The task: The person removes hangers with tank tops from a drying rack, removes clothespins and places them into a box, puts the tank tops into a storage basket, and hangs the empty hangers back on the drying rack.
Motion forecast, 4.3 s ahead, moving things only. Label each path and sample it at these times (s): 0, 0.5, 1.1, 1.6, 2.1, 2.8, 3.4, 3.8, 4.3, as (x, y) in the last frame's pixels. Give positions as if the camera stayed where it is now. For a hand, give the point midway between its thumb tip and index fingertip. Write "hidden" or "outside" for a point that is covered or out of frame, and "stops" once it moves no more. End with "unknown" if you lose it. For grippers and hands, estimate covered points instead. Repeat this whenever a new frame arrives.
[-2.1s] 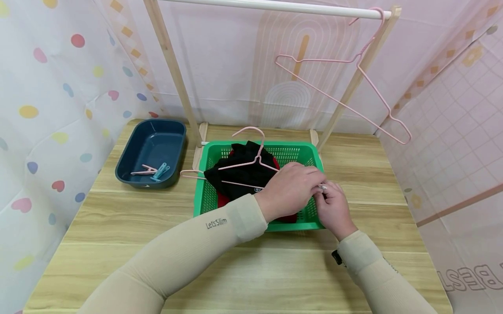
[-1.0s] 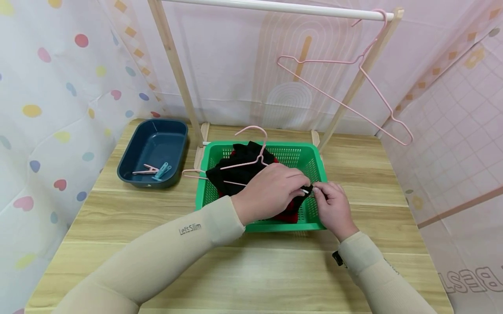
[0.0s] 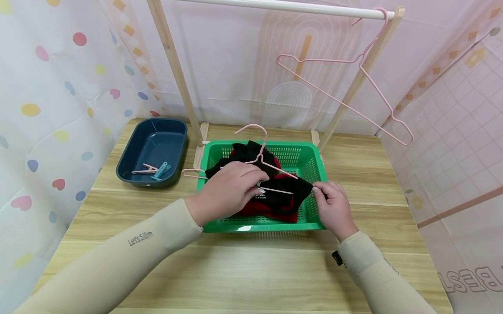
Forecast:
black tank top: (269, 180) (257, 178) stops
white clothespin: (261, 188) (230, 177) (190, 152) (167, 147) (157, 155) (157, 163) hidden hidden hidden
left hand: (253, 185) (224, 173) (184, 144) (157, 143) (145, 152) (146, 160) (150, 157) stops

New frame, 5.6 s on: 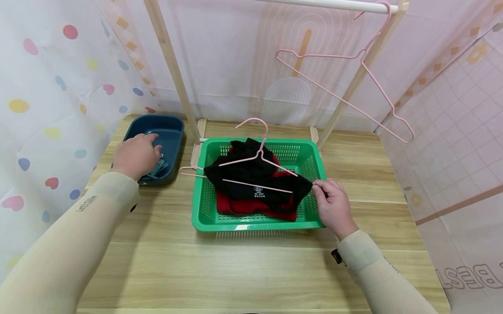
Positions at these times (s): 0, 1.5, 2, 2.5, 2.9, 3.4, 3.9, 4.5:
pink wire hanger: (259, 157) (259, 163) (261, 163) (262, 161) (264, 160) (266, 159) (270, 159) (273, 160)
left hand: (150, 143) (209, 172) (208, 171) (207, 169) (205, 169) (202, 167) (200, 165) (198, 163)
right hand: (300, 185) (301, 185) (301, 184) (302, 184) (303, 183) (305, 182) (309, 183) (312, 183)

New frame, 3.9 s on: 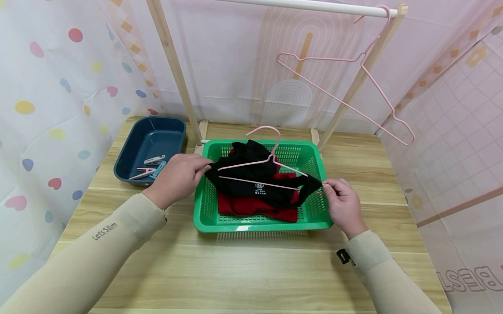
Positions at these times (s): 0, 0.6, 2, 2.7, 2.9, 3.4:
pink wire hanger: (271, 160) (274, 161) (288, 160) (293, 158) stops
left hand: (202, 166) (200, 164) (193, 161) (193, 162) (194, 163) (197, 166)
right hand: (310, 184) (313, 184) (323, 184) stops

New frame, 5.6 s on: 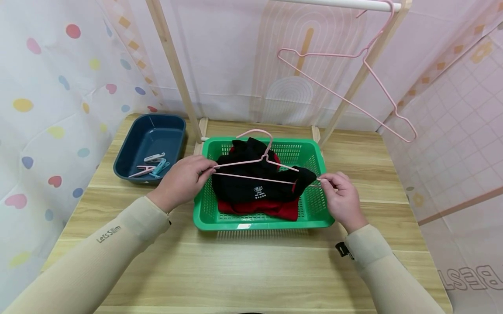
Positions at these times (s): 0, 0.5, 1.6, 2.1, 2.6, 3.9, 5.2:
pink wire hanger: (264, 160) (261, 161) (258, 162) (258, 162) (257, 162) (248, 158) (237, 151)
left hand: (206, 170) (202, 171) (200, 174) (200, 174) (199, 173) (192, 168) (181, 164)
right hand: (307, 179) (305, 179) (296, 177) (296, 178) (297, 179) (302, 180) (304, 182)

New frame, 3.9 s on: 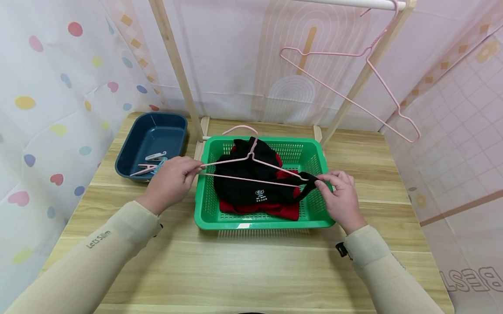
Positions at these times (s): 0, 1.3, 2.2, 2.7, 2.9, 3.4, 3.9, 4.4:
pink wire hanger: (250, 158) (239, 150) (237, 148) (235, 148) (231, 143) (232, 142) (237, 141) (245, 139)
left hand: (193, 168) (182, 163) (180, 162) (179, 160) (179, 159) (179, 159) (182, 157) (188, 153)

